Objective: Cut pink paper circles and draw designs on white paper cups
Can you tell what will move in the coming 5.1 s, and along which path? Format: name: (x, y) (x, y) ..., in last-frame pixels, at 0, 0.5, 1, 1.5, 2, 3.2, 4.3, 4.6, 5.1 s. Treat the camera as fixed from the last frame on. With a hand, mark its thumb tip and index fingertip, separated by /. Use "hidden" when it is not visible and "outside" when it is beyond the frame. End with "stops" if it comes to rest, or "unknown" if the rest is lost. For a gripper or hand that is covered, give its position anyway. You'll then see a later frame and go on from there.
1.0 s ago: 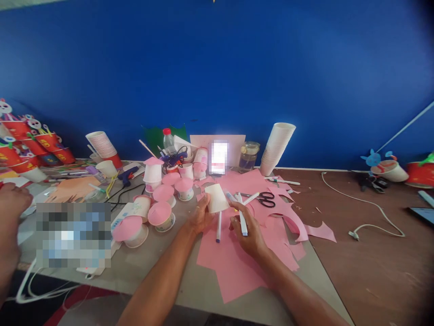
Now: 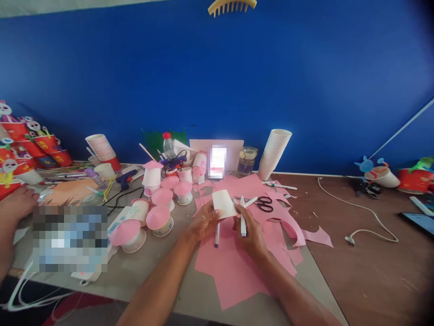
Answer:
white paper cup: (224, 204) (219, 201) (207, 194) stops
white marker with lavender cap: (243, 218) (250, 217) (247, 221) (250, 219) (246, 219) (239, 235) (236, 231) stops
left hand: (223, 210)/(226, 201) (219, 207)/(220, 194) (206, 195)/(208, 189) (213, 202)/(208, 191) (205, 205)/(199, 192) (219, 201)/(217, 197) (223, 207)/(225, 204) (221, 209)/(224, 206) (210, 201)/(206, 191)
right hand: (237, 217)/(233, 206) (242, 216)/(243, 202) (240, 218)/(235, 209) (242, 217)/(239, 207) (239, 218)/(236, 208) (233, 232)/(225, 222) (231, 228)/(220, 223) stops

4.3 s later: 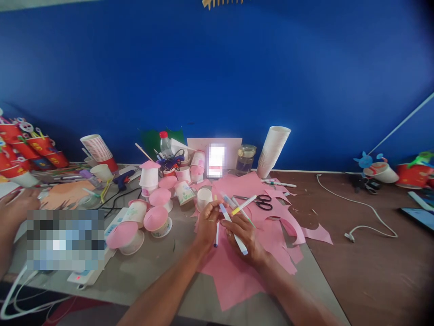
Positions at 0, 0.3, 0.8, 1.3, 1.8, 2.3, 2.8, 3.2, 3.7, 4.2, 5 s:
white marker with lavender cap: (235, 231) (232, 232) (232, 233) (221, 229) (221, 229) (211, 237) hidden hidden hidden hidden hidden
white marker with blue cap: (216, 235) (216, 235) (216, 235) (216, 235) (216, 235) (209, 234) (202, 221) (202, 221) (202, 221) (202, 221) hidden
white marker with yellow cap: (244, 205) (244, 205) (244, 205) (244, 205) (244, 205) (218, 222) (222, 214) hidden hidden hidden (207, 238)
white marker with green ends: hidden (246, 217) (246, 217) (234, 222) (224, 227) (215, 231) (212, 229) hidden hidden hidden hidden
green marker cap: hidden (251, 224) (251, 224) (237, 229) (225, 234) (215, 239) (210, 237) hidden hidden hidden hidden
black-handled scissors: (261, 202) (261, 202) (261, 202) (261, 202) (261, 202) (261, 202) (261, 202) (261, 202) (251, 201) (251, 200) (257, 218)
left hand: (221, 207)/(224, 203) (219, 208)/(222, 206) (208, 201)/(203, 191) (204, 199)/(200, 189) (209, 204)/(205, 191) (210, 204)/(208, 194) (209, 203)/(211, 195) (232, 223)/(239, 215) (233, 235)/(233, 228) (233, 236)/(232, 229) (212, 205)/(212, 192)
right hand: (229, 228)/(218, 223) (229, 229)/(217, 225) (226, 227)/(217, 221) (237, 221)/(225, 207) (236, 215)/(235, 206) (225, 237)/(215, 215) (229, 224)/(222, 219) (227, 227)/(217, 220) (257, 206)/(251, 198) (259, 204)/(254, 198) (256, 217)/(257, 211)

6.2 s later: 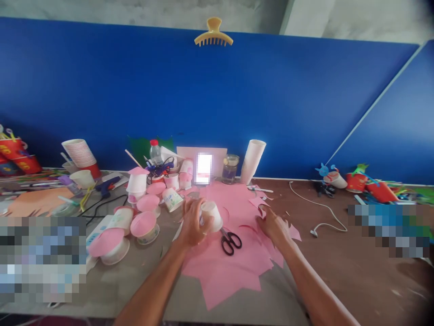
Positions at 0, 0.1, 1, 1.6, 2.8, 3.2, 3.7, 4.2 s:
white paper cup: (212, 216) (213, 221) (208, 217) (207, 215) (251, 205) (245, 238) (249, 227) (252, 220)
black-handled scissors: (229, 240) (229, 240) (229, 240) (229, 240) (229, 240) (229, 240) (239, 217) (245, 204)
pink paper sheet with round cutouts: (267, 228) (264, 230) (239, 242) (228, 239) (221, 226) (210, 216) (215, 218) (220, 227)
left hand: (210, 216)/(206, 200) (211, 219)/(209, 203) (209, 220)/(212, 204) (199, 207)/(198, 196) (205, 211)/(207, 209) (191, 199)/(187, 198) (198, 203)/(195, 201) (203, 214)/(205, 209)
right hand: (260, 216)/(261, 208) (256, 214)/(256, 207) (238, 229)/(237, 224) (223, 215)/(223, 201) (254, 207)/(260, 195) (248, 231)/(238, 219) unknown

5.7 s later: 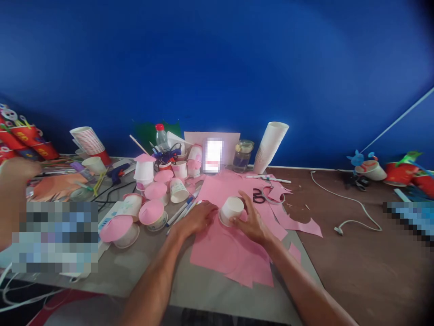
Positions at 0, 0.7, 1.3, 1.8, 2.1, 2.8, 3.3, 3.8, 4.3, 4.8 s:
white paper cup: (231, 211) (227, 216) (227, 216) (227, 218) (227, 218) (227, 218) (227, 219) (227, 217) stops
left hand: (210, 220)/(220, 210) (210, 221)/(219, 212) (209, 221)/(218, 213) (210, 221)/(218, 213) (210, 221)/(219, 213) (209, 221)/(217, 212) (208, 224)/(217, 213) (213, 221)/(222, 206) (233, 233)/(238, 207) (235, 222)/(239, 210)
right hand: (233, 218)/(238, 191) (231, 223)/(230, 196) (230, 227)/(226, 204) (229, 227)/(226, 206) (229, 228)/(226, 207) (227, 228)/(226, 207) (226, 228)/(227, 206) (228, 230)/(226, 207) (224, 227)/(224, 209) (230, 225)/(224, 212)

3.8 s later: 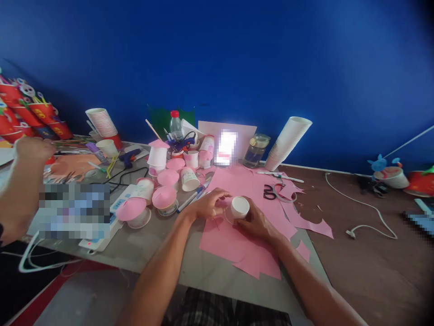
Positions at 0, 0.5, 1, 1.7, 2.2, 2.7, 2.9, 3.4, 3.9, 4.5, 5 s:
white paper cup: (238, 209) (240, 210) (242, 208) (241, 212) hidden hidden hidden (241, 217) (243, 213) (243, 202) (243, 202)
white marker with green ends: hidden (196, 202) (196, 202) (196, 202) (193, 205) (189, 207) (187, 208) (261, 185) (266, 206) (276, 211) (254, 208)
green marker cap: hidden (190, 211) (190, 211) (190, 211) hidden hidden hidden (259, 178) (266, 189) (272, 189) (265, 200)
left hand: (223, 211)/(234, 197) (245, 224)/(251, 199) (246, 215)/(251, 203) (248, 216)/(250, 206) (243, 216)/(245, 209) (240, 215)/(241, 214) unknown
right hand: (238, 221)/(237, 199) (235, 218)/(235, 200) (240, 216)/(235, 204) (252, 195)/(248, 189) (204, 201)/(199, 203) (196, 204)/(195, 207) (195, 205)/(192, 206) (257, 183)/(257, 187) (265, 193)/(263, 193) (275, 196)/(271, 196) (258, 207)/(257, 206)

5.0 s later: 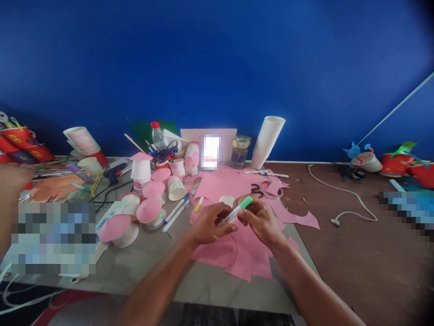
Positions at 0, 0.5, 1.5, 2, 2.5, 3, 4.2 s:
white marker with green ends: (235, 212) (229, 230) (227, 228) (222, 236) (222, 232) (203, 224) (212, 211)
green marker cap: (246, 202) (241, 212) (241, 207) (238, 215) (242, 214) (242, 204) hidden
left hand: (239, 227)/(232, 218) (241, 228)/(235, 231) (231, 215)/(236, 230) (229, 222)/(232, 238) (229, 221)/(231, 237) (199, 209)/(205, 217) (206, 201)/(213, 204)
right hand: (238, 210)/(239, 208) (237, 214)/(238, 220) (238, 210)/(230, 215) (239, 210)/(234, 216) (251, 200)/(252, 206) (242, 204)/(243, 202) (212, 221)/(199, 203)

